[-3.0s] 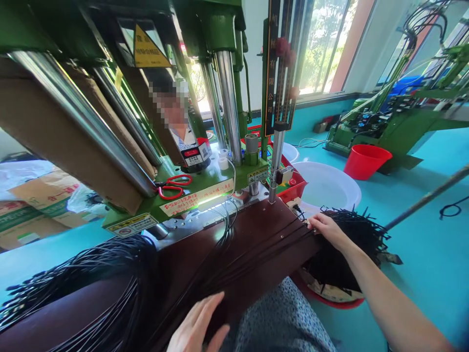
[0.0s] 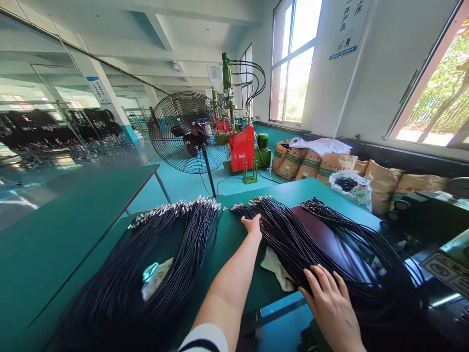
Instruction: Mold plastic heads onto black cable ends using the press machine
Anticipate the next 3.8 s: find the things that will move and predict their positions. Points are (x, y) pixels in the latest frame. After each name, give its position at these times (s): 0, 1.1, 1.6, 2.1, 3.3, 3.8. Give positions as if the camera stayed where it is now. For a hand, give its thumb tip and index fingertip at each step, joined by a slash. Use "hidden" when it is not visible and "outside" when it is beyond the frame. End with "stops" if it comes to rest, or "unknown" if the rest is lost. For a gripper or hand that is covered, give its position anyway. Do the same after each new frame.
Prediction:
left hand: (259, 214)/(244, 213) (276, 207)/(274, 207) (281, 202)/(280, 203) (261, 195)/(260, 196) (280, 216)/(276, 207) (154, 304)/(149, 299)
right hand: (304, 287)/(305, 271) (310, 280)/(310, 264) (313, 280)/(311, 265) (312, 280)/(310, 265) (311, 283)/(312, 267) (305, 288)/(302, 270)

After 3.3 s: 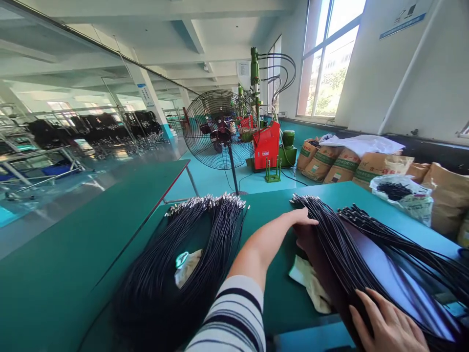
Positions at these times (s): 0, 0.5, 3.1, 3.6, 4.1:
large bundle of black cables: (352, 266) (363, 291) stops
left hand: (315, 224)/(309, 214) (186, 295)/(183, 290) unknown
right hand: (356, 313)/(356, 292) (350, 319)/(346, 296) unknown

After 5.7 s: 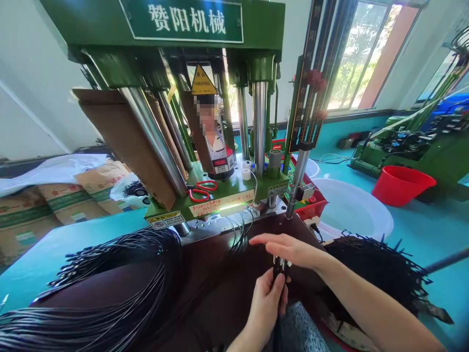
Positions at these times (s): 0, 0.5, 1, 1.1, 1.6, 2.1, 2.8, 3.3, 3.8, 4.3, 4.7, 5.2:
small bunch of black cables with metal plugs: (279, 279) (264, 265) (253, 270) (261, 269) (279, 272) (275, 270) (275, 272) (256, 269) (267, 269) (261, 269) (262, 271) hidden
metal plug holder bar: hidden (269, 222) (271, 240) (279, 245) (285, 247) (285, 246) (280, 245) (282, 245) (278, 250) stops
left hand: (284, 271)/(289, 283) (271, 253)/(272, 264) (257, 256)/(263, 264) (272, 259)/(270, 267) (293, 268)/(289, 269) (287, 260)/(284, 268) (285, 263)/(285, 271) (262, 248)/(263, 257) (278, 255)/(272, 264) (260, 247)/(261, 256) (268, 252)/(265, 260) unknown
right hand: (268, 246)/(252, 241) (266, 226)/(255, 225) (287, 253)/(279, 250) (290, 260)/(281, 251) (294, 260)/(286, 247) (294, 256)/(287, 245) (292, 259)/(284, 248) (294, 258)/(285, 247) (290, 263)/(281, 250) stops

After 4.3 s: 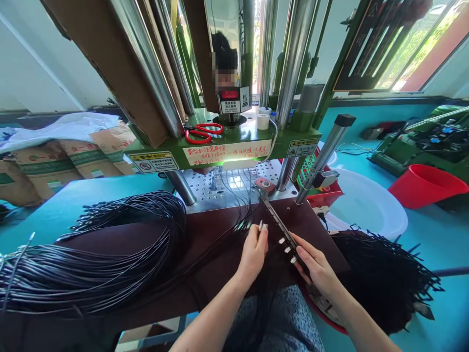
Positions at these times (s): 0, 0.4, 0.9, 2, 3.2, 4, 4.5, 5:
small bunch of black cables with metal plugs: (264, 249) (264, 252) hidden (262, 260) (263, 258) (276, 245) hidden hidden
metal plug holder bar: (284, 233) (279, 234) (281, 234) (277, 234) (273, 238) (290, 231) hidden hidden
small bunch of black cables with molded heads: (243, 221) (243, 221) (243, 221) (243, 221) (243, 221) (243, 213) (247, 204) (241, 207)
left hand: (266, 229)/(265, 237) (274, 235)/(268, 242) unknown
right hand: (296, 246)/(287, 234) (292, 250)/(283, 236) (294, 247)/(285, 236) (291, 250)/(284, 236) (290, 256)/(280, 240) (303, 243)/(300, 241) unknown

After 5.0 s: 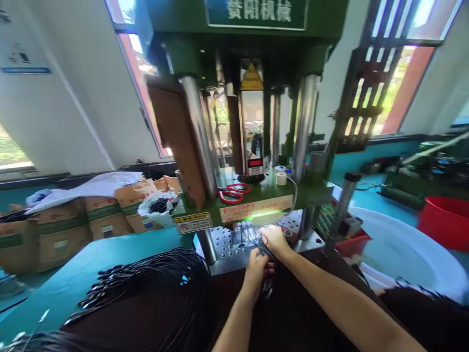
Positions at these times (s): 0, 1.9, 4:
small bunch of black cables with metal plugs: hidden (310, 309) (326, 321)
metal plug holder bar: hidden (326, 290) (320, 280)
small bunch of black cables with molded heads: (264, 262) (281, 259) hidden
metal plug holder bar: hidden (274, 232) (308, 258)
left hand: (271, 255)/(264, 250) (277, 240)/(287, 242) outside

